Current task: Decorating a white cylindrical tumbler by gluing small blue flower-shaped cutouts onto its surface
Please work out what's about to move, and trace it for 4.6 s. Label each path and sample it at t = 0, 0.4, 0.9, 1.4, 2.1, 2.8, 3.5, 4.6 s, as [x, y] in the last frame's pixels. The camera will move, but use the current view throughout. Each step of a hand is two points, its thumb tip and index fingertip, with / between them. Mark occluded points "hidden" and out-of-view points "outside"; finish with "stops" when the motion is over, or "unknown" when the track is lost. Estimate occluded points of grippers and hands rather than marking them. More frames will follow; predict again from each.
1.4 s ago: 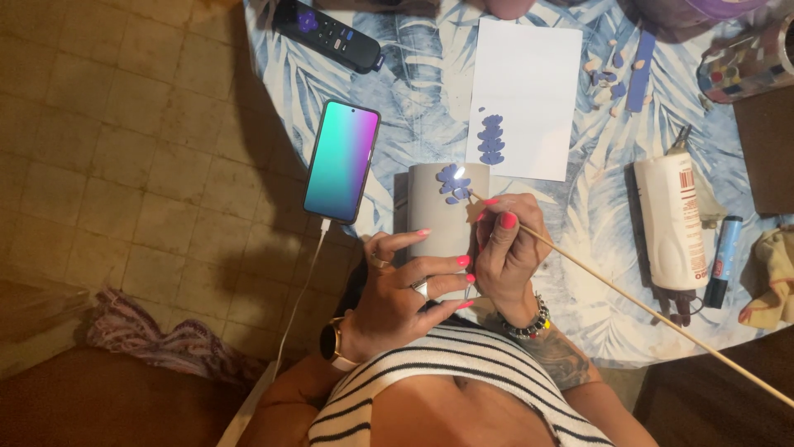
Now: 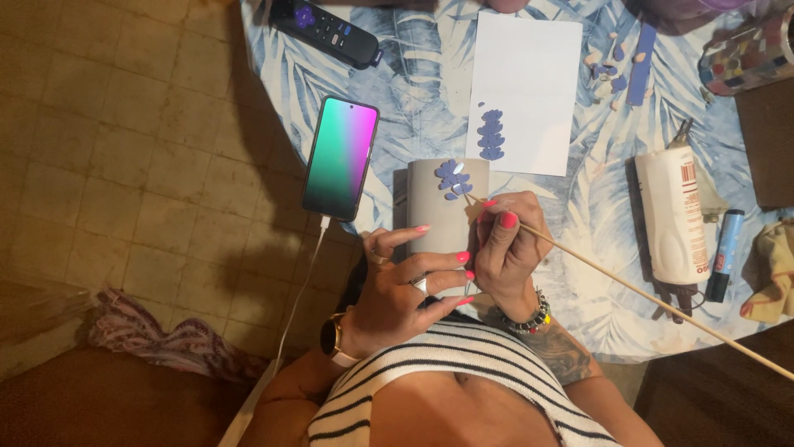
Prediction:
long wooden skewer: [633, 292] [634, 295] [630, 282] [624, 280] [627, 277] [631, 268] [612, 186] [615, 209]
left hand: [462, 292]/[468, 282] [462, 293]/[470, 282] [461, 314]/[449, 280] [448, 252]/[435, 210] [450, 247]/[446, 199] [448, 251]/[434, 202] [444, 261]/[422, 222] [405, 245]/[398, 217]
right hand: [514, 215]/[492, 208] [519, 216]/[497, 207] [520, 223]/[499, 213] [507, 222]/[486, 217] [508, 217]/[485, 213] [519, 220]/[495, 214] [571, 262]/[583, 285] [485, 105]/[476, 95]

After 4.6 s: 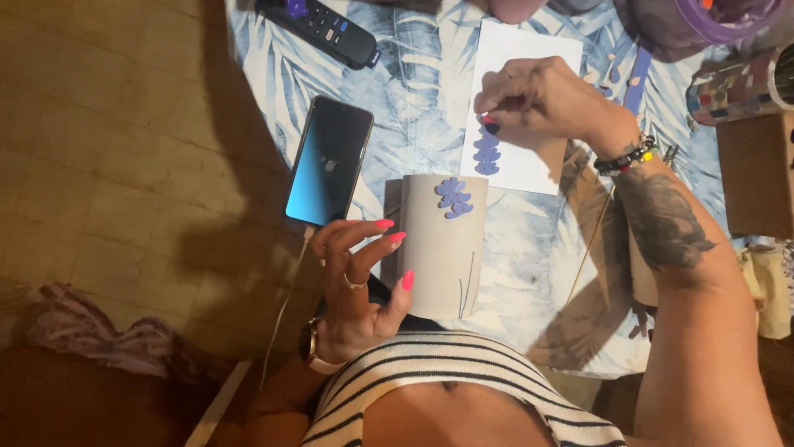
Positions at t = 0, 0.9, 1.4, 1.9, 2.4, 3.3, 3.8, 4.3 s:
long wooden skewer: [593, 236] [593, 236] [593, 236] [614, 210] [605, 210] [665, 223] [620, 304] [596, 307]
small blue petal cutout: [480, 118] [615, 432] outside hidden hidden hidden hidden hidden
left hand: [403, 270]/[398, 242] [532, 401]/[547, 378] [571, 411]/[577, 395] outside/[513, 434] [396, 268]/[402, 269] [414, 247]/[417, 240] [409, 231]/[415, 227] [415, 227]/[421, 223]
right hand: [486, 120]/[477, 109] [592, 379]/[592, 359] [588, 402]/[592, 401] [565, 290]/[591, 302] [576, 287]/[584, 293] [593, 271]/[602, 242] [523, 249]/[508, 239] [497, 235]/[492, 232]

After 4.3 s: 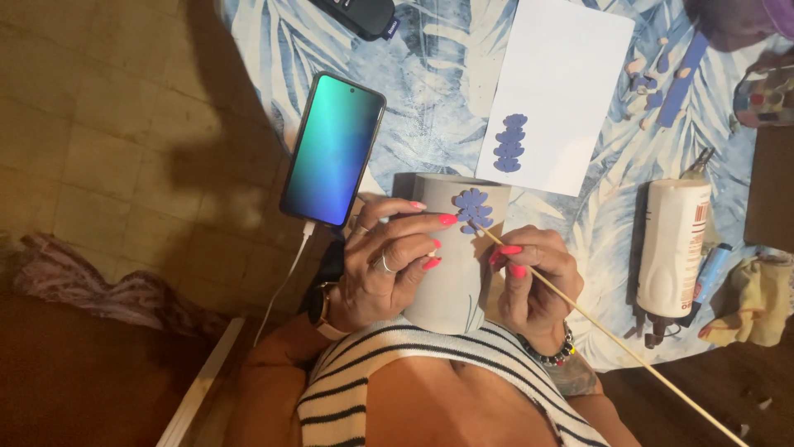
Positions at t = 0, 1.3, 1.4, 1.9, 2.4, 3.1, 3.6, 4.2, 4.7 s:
long wooden skewer: [613, 338] [599, 332] [599, 331] [599, 332] [588, 336] [581, 335] [583, 330] [692, 332] [641, 221]
left hand: [435, 260]/[440, 250] [436, 257]/[438, 249] [435, 257]/[439, 250] [434, 259]/[437, 251] [430, 257]/[433, 249] [430, 255]/[434, 248] [431, 253]/[435, 246] [422, 270]/[433, 256] [422, 298]/[428, 287]
right hand: [520, 264]/[514, 255] [511, 259]/[506, 250] [512, 259]/[507, 249] [512, 260]/[508, 250] [513, 263]/[508, 253] [502, 258]/[497, 250] [509, 261]/[504, 250] [617, 290]/[608, 287] [594, 280]/[594, 300]

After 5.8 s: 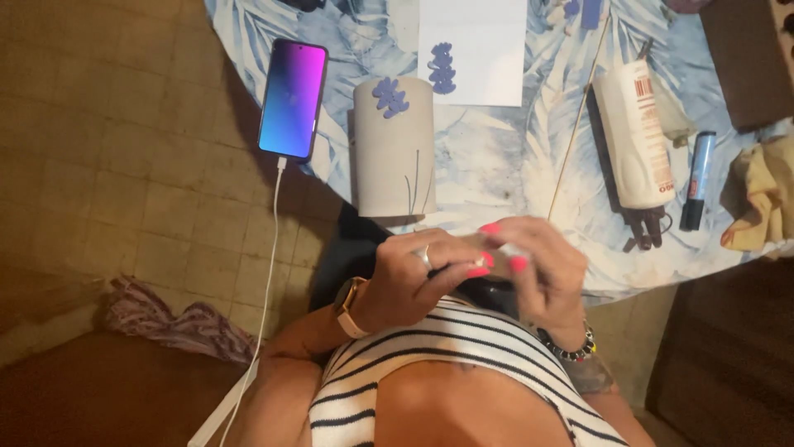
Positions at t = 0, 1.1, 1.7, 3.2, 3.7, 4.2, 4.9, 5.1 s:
long wooden skewer: [579, 114] [579, 114] [579, 114] [579, 114] [579, 114] [606, 66] [598, 46] [596, 42]
small blue petal cutout: [484, 261] [440, 216] [473, 221] hidden hidden hidden hidden hidden
peach and white sandpaper sheet: hidden hidden hidden hidden hidden hidden [658, 216] [586, 209]
white glue bottle: [634, 134] [634, 134] [634, 134] [634, 134] [634, 134] [653, 128] [664, 109] [667, 104]
left hand: [479, 263]/[484, 259] [430, 224]/[436, 213] [464, 218]/[467, 213] [523, 280]/[528, 284] [549, 295]/[553, 292] [624, 243]/[627, 226] [544, 387]/[541, 383] [530, 372]/[535, 369]
right hand: [511, 256]/[490, 233] [465, 216]/[457, 194] [486, 233]/[490, 212] unknown

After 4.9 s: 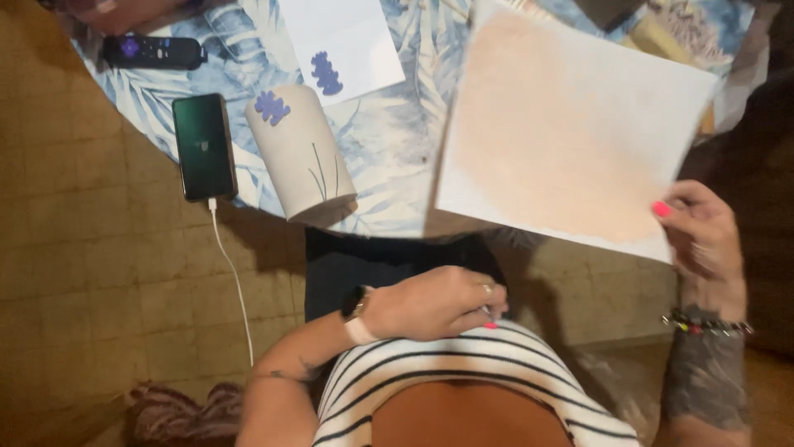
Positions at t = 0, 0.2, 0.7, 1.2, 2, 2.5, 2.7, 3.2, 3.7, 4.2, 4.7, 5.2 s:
small blue petal cutout: hidden hidden hidden [454, 203] hidden hidden hidden [426, 168] [437, 171] [437, 172] [433, 173] [429, 173]
peach and white sandpaper sheet: [571, 130] [510, 150] [481, 144] stops
left hand: [498, 310]/[500, 310] [458, 291]/[463, 286] [456, 213]/[452, 212] [443, 200]/[441, 198] [374, 147]/[380, 150] [343, 133]/[341, 112] [373, 155]/[373, 140] [421, 174]/[421, 160] [433, 178]/[433, 163] [430, 180]/[433, 166] [425, 183]/[428, 169] [421, 181]/[422, 168]
right hand: [659, 211]/[667, 196] [591, 209]/[601, 197] [573, 181]/[578, 179] [466, 193]/[454, 205] [428, 168]/[430, 169] [409, 153]/[407, 156] [420, 166]/[420, 168] [436, 171]/[423, 172] [454, 170]/[438, 172] [455, 173]/[439, 179] [451, 176]/[439, 181] [448, 176]/[434, 182]

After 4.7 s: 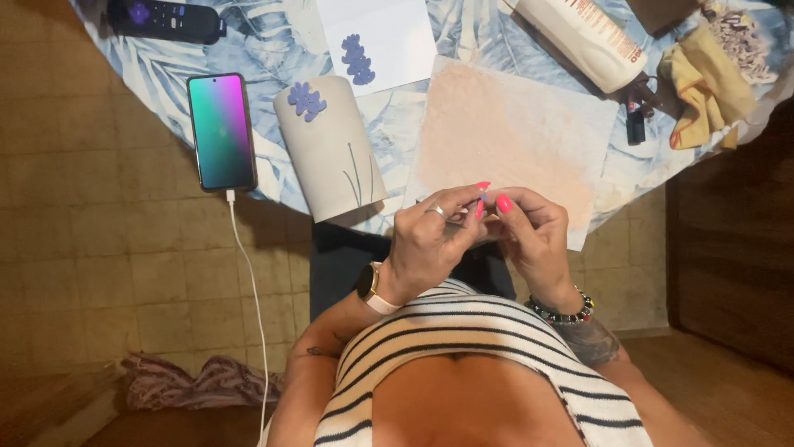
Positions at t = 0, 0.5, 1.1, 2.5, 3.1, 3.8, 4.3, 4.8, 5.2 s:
left hand: [476, 207]/[482, 194] [473, 205]/[477, 193] [477, 202]/[481, 193] [477, 209]/[482, 202] [475, 213]/[477, 205] [490, 253]/[484, 209] [492, 263]/[485, 208] stops
right hand: [501, 199]/[483, 200] [497, 199]/[478, 201] [489, 199]/[477, 199] [488, 198]/[475, 218] [488, 200]/[473, 216] [522, 185]/[531, 193] [472, 140]/[486, 146] [448, 115]/[460, 115] [491, 155]/[501, 154]

